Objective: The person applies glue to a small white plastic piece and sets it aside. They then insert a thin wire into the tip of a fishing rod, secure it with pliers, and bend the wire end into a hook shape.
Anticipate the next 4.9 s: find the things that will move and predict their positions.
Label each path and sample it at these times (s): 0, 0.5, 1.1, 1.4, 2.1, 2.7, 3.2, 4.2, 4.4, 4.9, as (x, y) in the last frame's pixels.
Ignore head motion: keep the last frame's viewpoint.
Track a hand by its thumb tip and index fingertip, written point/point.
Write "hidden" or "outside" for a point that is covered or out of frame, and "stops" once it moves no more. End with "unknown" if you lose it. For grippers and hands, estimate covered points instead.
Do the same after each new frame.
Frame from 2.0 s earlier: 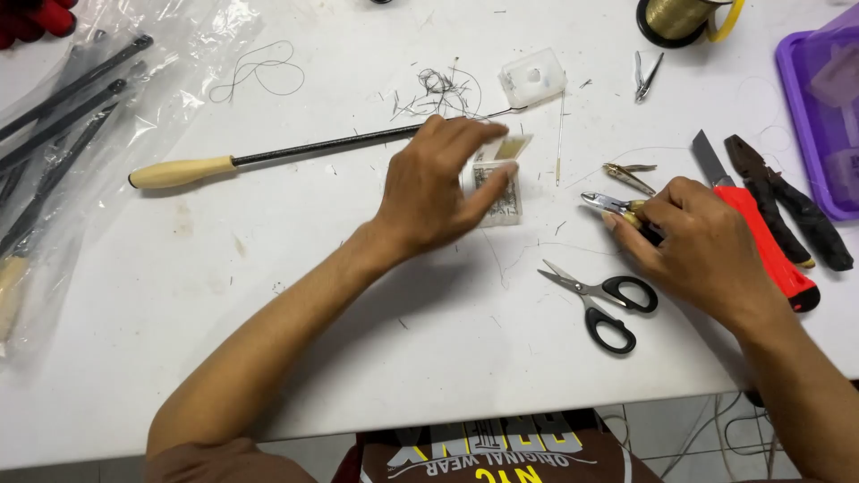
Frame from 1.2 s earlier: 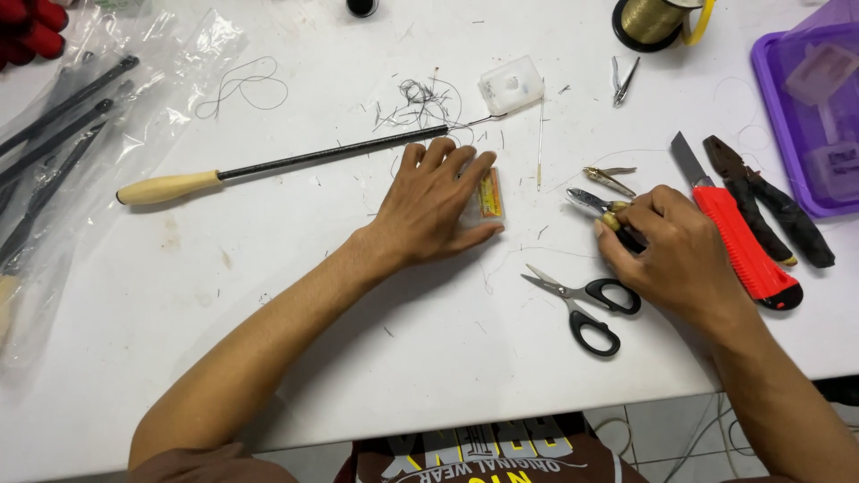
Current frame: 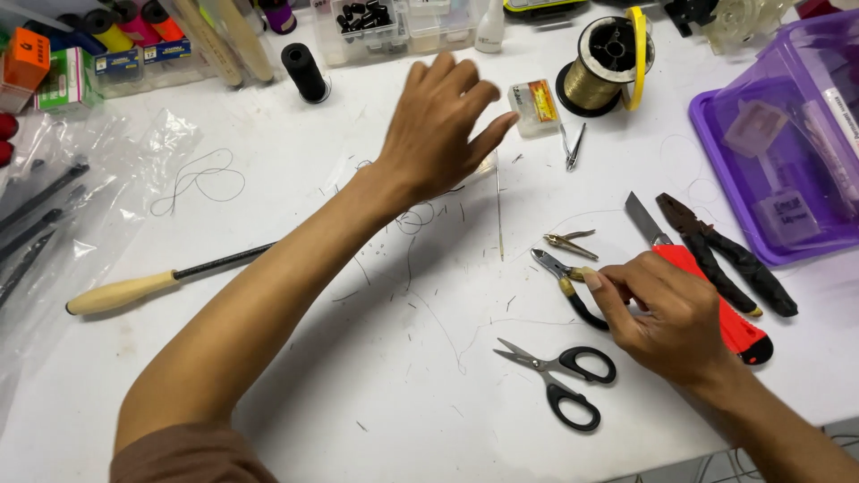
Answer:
white glue bottle: (490, 30) (490, 30) (487, 29) (490, 86) (527, 246) (510, 227) (502, 234) (507, 237) (516, 230) (476, 285)
white pointed glue cap: (495, 4) (495, 4) outside (523, 29) (564, 214) (544, 209) (531, 226) (522, 225) (536, 214) (470, 274)
left hand: (514, 118)/(488, 104) (342, 200)/(337, 206) (309, 233)/(318, 241) (262, 220)/(284, 225) (272, 275)/(291, 279) (295, 280)/(312, 274) (293, 277)/(310, 275) (305, 279)/(317, 280) (315, 281)/(325, 280) (461, 297)/(475, 256)
right hand: (591, 271)/(607, 287) (509, 28)/outside outside/(511, 23) (503, 26)/(526, 62) (544, 225)/(553, 220) (513, 225)/(522, 207) (506, 232)/(517, 218) (499, 236)/(512, 228) (515, 230)/(521, 222) (448, 307)/(442, 304)

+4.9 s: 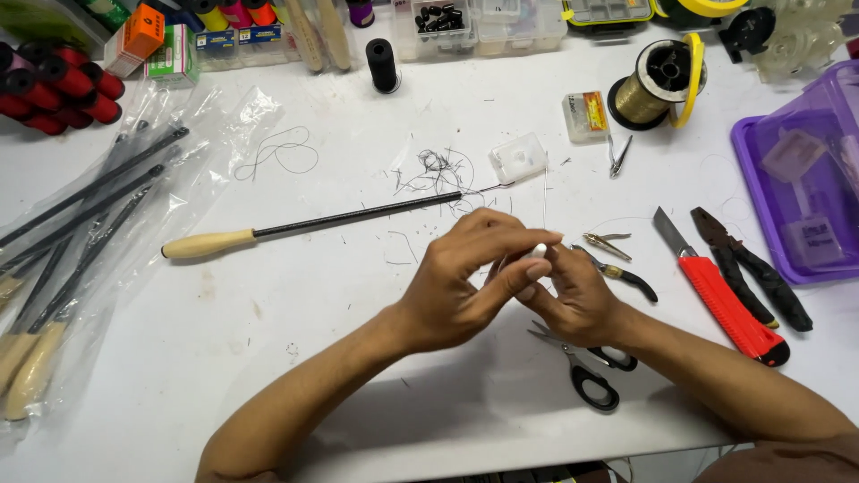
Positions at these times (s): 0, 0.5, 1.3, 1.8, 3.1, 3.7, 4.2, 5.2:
white glue bottle: (534, 264) (520, 248) (569, 160) (567, 168) (564, 167) (578, 159) (505, 263) (503, 289)
white pointed glue cap: (538, 251) (516, 226) (389, 119) (291, 28) (336, 23) (354, 37) (461, 171) (472, 224)
left hand: (539, 265)/(555, 233) (528, 232)/(543, 213) (402, 121)/(405, 105) outside/(288, 4) outside outside/(366, 44) (474, 181)/(477, 171) (481, 233)/(492, 217)
right hand: (510, 280)/(503, 278) (511, 261)/(498, 265) (552, 164)/(558, 156) (545, 173)/(553, 163) (542, 170)/(554, 168) (555, 161)/(556, 149) (495, 273)/(496, 256) (505, 289)/(494, 275)

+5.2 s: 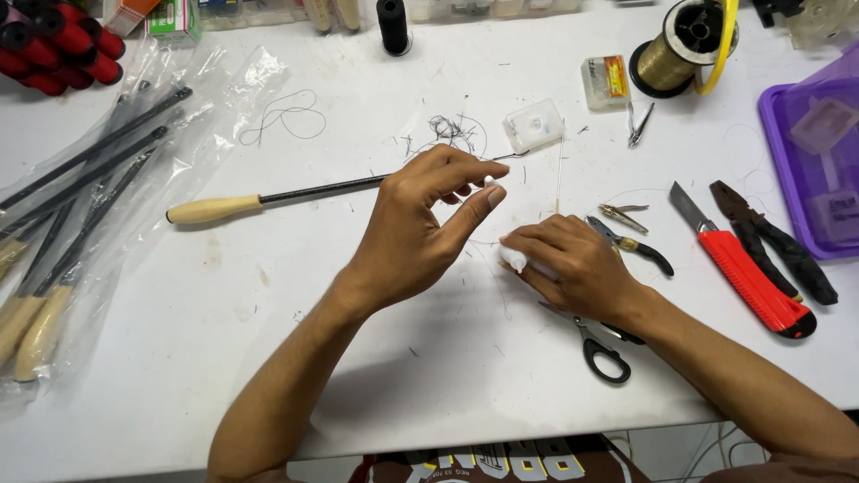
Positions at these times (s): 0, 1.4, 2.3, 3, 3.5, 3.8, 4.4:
white glue bottle: (514, 258) (535, 246) (551, 111) hidden hidden hidden (539, 10)
white pointed glue cap: (489, 181) (515, 212) (582, 77) hidden hidden hidden outside
left hand: (497, 190)/(510, 174) (518, 208)/(530, 208) (404, 125)/(400, 101) (362, 87)/(375, 113) (368, 92)/(377, 119) (371, 93)/(380, 120) (376, 96)/(385, 125)
right hand: (516, 258)/(505, 243) (520, 246)/(528, 256) (542, 114)/(552, 90) outside outside outside (541, 6)/(548, 3)

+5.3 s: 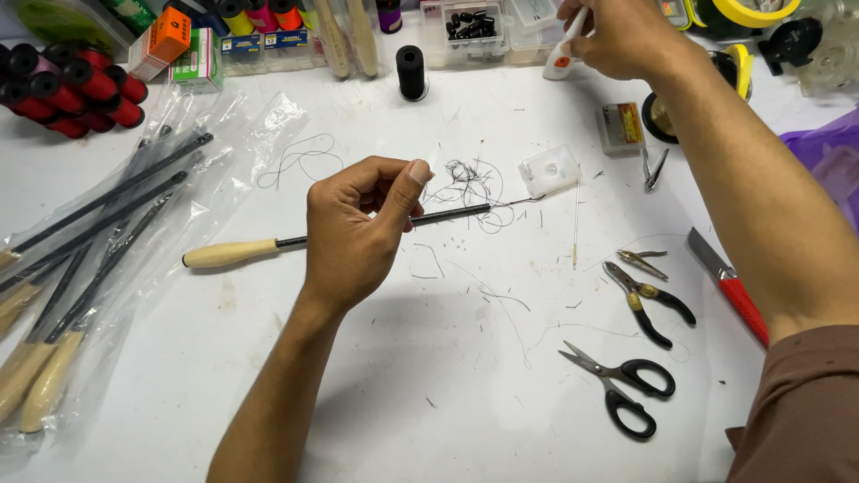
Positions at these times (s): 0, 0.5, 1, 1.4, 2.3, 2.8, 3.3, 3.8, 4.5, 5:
black fishing rod with wooden handle: (301, 240) (301, 240) (301, 240) (301, 240) (346, 242) (346, 237) (348, 235) (371, 240) (542, 308) (523, 308)
long thin needle-like stick: (576, 228) (576, 228) (576, 228) (576, 228) (605, 204) (650, 179) (635, 178) (647, 189) (650, 214) (650, 214)
left hand: (424, 168)/(429, 192) (427, 171)/(432, 193) (442, 193)/(444, 194) (420, 217)/(425, 203) (402, 234)/(411, 215) (395, 221)/(413, 218) (398, 224)/(418, 215) (417, 229)/(443, 212) (508, 265)/(530, 267) (499, 270)/(514, 271)
right hand: (571, 46)/(563, 25) (571, 46)/(568, 13) (615, 69)/(636, 33) (629, 229)/(632, 221) (613, 234)/(618, 245) (651, 191)/(653, 205) (640, 187)/(649, 200) (656, 217)/(661, 212) (532, 332)/(556, 278) (531, 304)/(520, 292)

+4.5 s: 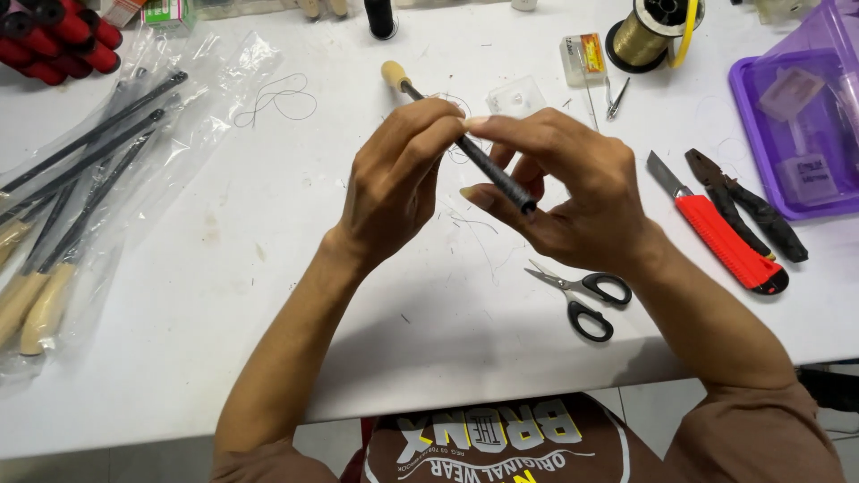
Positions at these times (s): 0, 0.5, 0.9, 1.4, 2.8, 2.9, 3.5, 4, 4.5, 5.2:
black fishing rod with wooden handle: (456, 137) (447, 150) (452, 129) (432, 138) (433, 128) (434, 128) (441, 129) (447, 130) (443, 127) (454, 130)
left hand: (444, 133)/(461, 130) (441, 148)/(451, 143) (417, 177)/(446, 165) (478, 215)/(482, 208) (478, 216)/(501, 209) (478, 218)/(504, 211) (484, 220)/(513, 217) (488, 225)/(511, 221) (490, 224)/(505, 221) (512, 221)/(517, 210)
right hand: (467, 194)/(479, 130) (468, 174)/(454, 156) (474, 164)/(468, 141) (485, 192)/(458, 165) (508, 215)/(496, 174) (507, 213)/(496, 174) (508, 210)/(500, 176) (500, 194)/(495, 178) (506, 225)/(492, 170) (501, 211)/(498, 162)

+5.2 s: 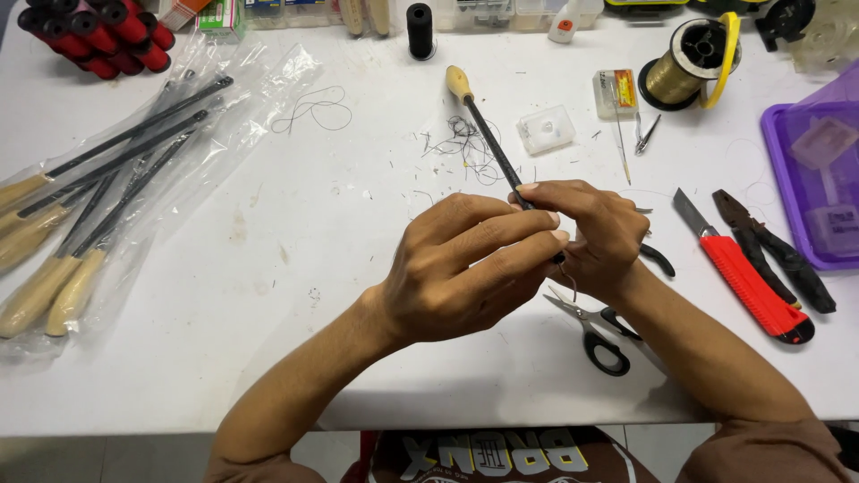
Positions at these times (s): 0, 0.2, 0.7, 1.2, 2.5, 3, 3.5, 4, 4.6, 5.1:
left hand: (550, 252)/(555, 242) (545, 247)/(555, 238) (546, 234)/(558, 224) (546, 223)/(556, 220) (540, 233)/(550, 230) (537, 216)/(547, 216) (540, 210)/(549, 209) (540, 214)/(552, 210) (549, 235)/(557, 227) (547, 228)/(558, 219)
right hand: (533, 239)/(533, 191) (533, 259)/(541, 182) (535, 230)/(543, 174) (545, 201)/(538, 173) (538, 217)/(527, 180) (527, 238)/(530, 171) (537, 199)/(532, 166) (538, 199)/(534, 166) (536, 149)/(541, 120) (531, 150)/(537, 126)

